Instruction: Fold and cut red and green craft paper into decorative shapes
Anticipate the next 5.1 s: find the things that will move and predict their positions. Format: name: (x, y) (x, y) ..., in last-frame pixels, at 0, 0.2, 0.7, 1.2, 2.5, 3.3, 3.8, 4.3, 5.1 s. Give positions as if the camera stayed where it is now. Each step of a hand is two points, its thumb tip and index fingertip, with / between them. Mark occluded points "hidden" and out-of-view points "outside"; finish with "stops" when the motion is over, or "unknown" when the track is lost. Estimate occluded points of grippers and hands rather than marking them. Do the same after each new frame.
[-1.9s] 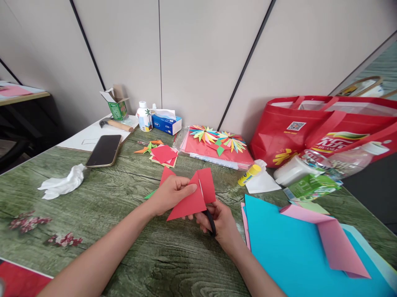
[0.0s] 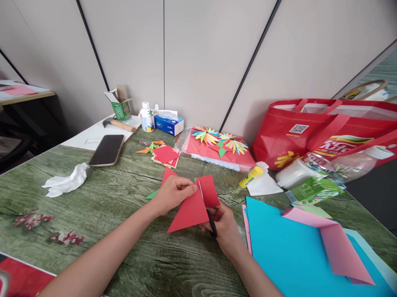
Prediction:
black-handled scissors: (208, 214) (210, 216) (207, 214) (207, 215) (217, 194) (224, 192) (232, 194) stops
red paper square: (191, 210) (193, 211) (190, 213) (192, 216) (169, 174) (172, 168) (173, 170) (191, 183) (201, 199)
red paper strip: (210, 191) (210, 191) (208, 192) (209, 194) (216, 176) stops
left hand: (198, 187)/(189, 199) (199, 186)/(188, 198) (196, 185)/(184, 197) (196, 189)/(184, 198) (173, 159)/(172, 164) (186, 172)/(176, 152) (178, 162)/(176, 155) (193, 181)/(190, 164) (203, 196)/(212, 197)
right hand: (197, 221)/(201, 211) (197, 219)/(202, 212) (193, 224)/(200, 203) (193, 222)/(201, 205) (214, 200)/(215, 188) (231, 200)/(224, 193) (187, 203)/(178, 196) (202, 188)/(195, 185) (212, 191)/(214, 185)

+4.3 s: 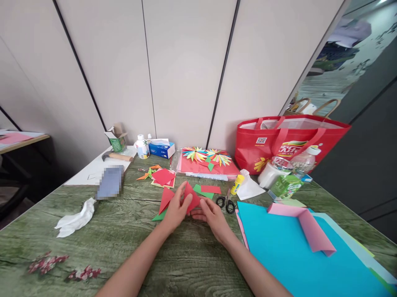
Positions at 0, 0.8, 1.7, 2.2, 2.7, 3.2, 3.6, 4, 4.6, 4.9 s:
red paper square: (191, 198) (202, 210) (199, 205) (198, 202) (194, 205) (203, 208) (198, 212) (198, 205) (197, 202) (194, 204)
left hand: (192, 196)/(188, 183) (202, 207)/(210, 207) (201, 205)/(202, 208) (193, 204)/(194, 197) (192, 205)/(193, 208) (188, 202)/(188, 186) (198, 226)/(200, 216) (193, 210)/(193, 209) (193, 207)/(191, 195) (193, 208)/(192, 198)
right hand: (201, 201)/(195, 199) (209, 202)/(210, 197) (203, 207)/(204, 206) (204, 206)/(201, 200) (195, 217)/(195, 205) (205, 207)/(203, 199) (202, 209)/(198, 204) (196, 220)/(194, 205) (201, 207)/(203, 198) (199, 210)/(202, 200)

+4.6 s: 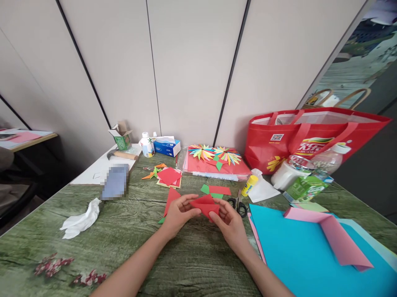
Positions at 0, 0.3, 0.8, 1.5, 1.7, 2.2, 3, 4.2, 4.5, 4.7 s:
red paper square: (206, 205) (203, 207) (205, 210) (202, 210) (206, 205) (208, 210) (208, 215) stops
left hand: (202, 211)/(199, 197) (203, 212)/(201, 200) (200, 209)/(196, 187) (198, 204)/(195, 188) (200, 211)/(201, 188) (205, 215)/(198, 189) (206, 212)/(207, 211) stops
right hand: (211, 211)/(212, 201) (209, 214)/(212, 203) (204, 222)/(207, 209) (205, 221)/(206, 217) (214, 211)/(213, 217) (210, 213)/(216, 202) (209, 213)/(209, 213) (210, 212)/(211, 214) stops

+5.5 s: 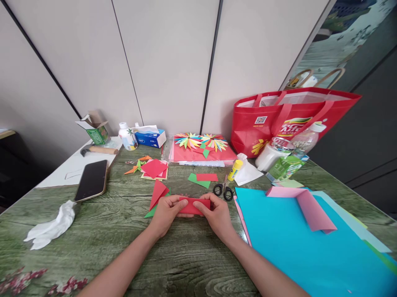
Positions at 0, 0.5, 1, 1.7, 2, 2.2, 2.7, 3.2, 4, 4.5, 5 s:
left hand: (190, 200)/(193, 200) (189, 201)/(192, 201) (189, 201)/(192, 202) (193, 205)/(192, 204) (191, 205)/(190, 205) (191, 205)/(190, 205) (191, 203)/(189, 204) (187, 199)/(186, 199) (193, 209)/(189, 198) (194, 213)/(190, 206) (191, 207)/(190, 202)
right hand: (196, 202)/(199, 205) (196, 202)/(199, 205) (196, 202)/(200, 205) (195, 203)/(199, 205) (191, 209)/(197, 204) (190, 213)/(195, 206) (191, 210)/(198, 205) (194, 210)/(195, 201) (192, 212)/(197, 207) (191, 211)/(197, 207) (193, 208)/(197, 203)

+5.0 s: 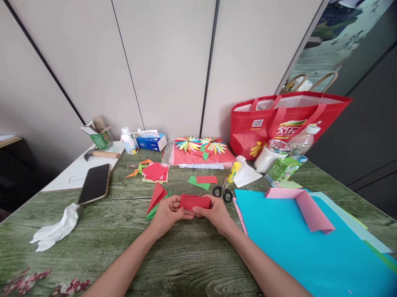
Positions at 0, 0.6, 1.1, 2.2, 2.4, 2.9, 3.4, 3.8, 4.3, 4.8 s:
red paper square: (195, 202) (195, 199) (199, 188) (195, 192) (195, 192) stops
green paper square: hidden hidden (169, 203) (171, 202) (177, 193) (192, 210) (191, 211) (190, 211) stops
left hand: (191, 208)/(190, 203) (190, 203)/(190, 201) (165, 190)/(161, 185) (168, 197)/(169, 190) (171, 195)/(172, 189) (186, 207)/(187, 197) (191, 206)/(189, 198) (191, 206)/(190, 202) (193, 209)/(191, 204) (190, 203)/(192, 206)
right hand: (193, 209)/(197, 205) (195, 203)/(197, 200) (203, 194)/(204, 194) (202, 194)/(200, 197) (201, 191)/(196, 200) (194, 209)/(189, 202) (196, 208)/(193, 202) (197, 208)/(194, 201) (199, 206)/(193, 201) (195, 218)/(192, 210)

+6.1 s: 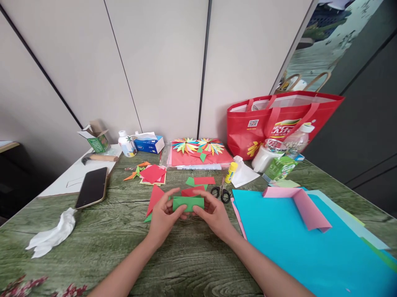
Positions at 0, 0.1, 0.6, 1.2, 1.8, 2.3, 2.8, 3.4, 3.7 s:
left hand: (187, 205)/(183, 193) (189, 206)/(185, 202) (187, 205)/(188, 205) (186, 203)/(187, 207) (187, 203)/(186, 207) (187, 204)/(188, 205) (186, 204)/(187, 209) (186, 204)/(187, 209) (192, 211)/(191, 208)
right hand: (194, 209)/(195, 193) (193, 209)/(195, 198) (193, 209)/(195, 202) (193, 208)/(196, 200) (193, 209)/(196, 203) stops

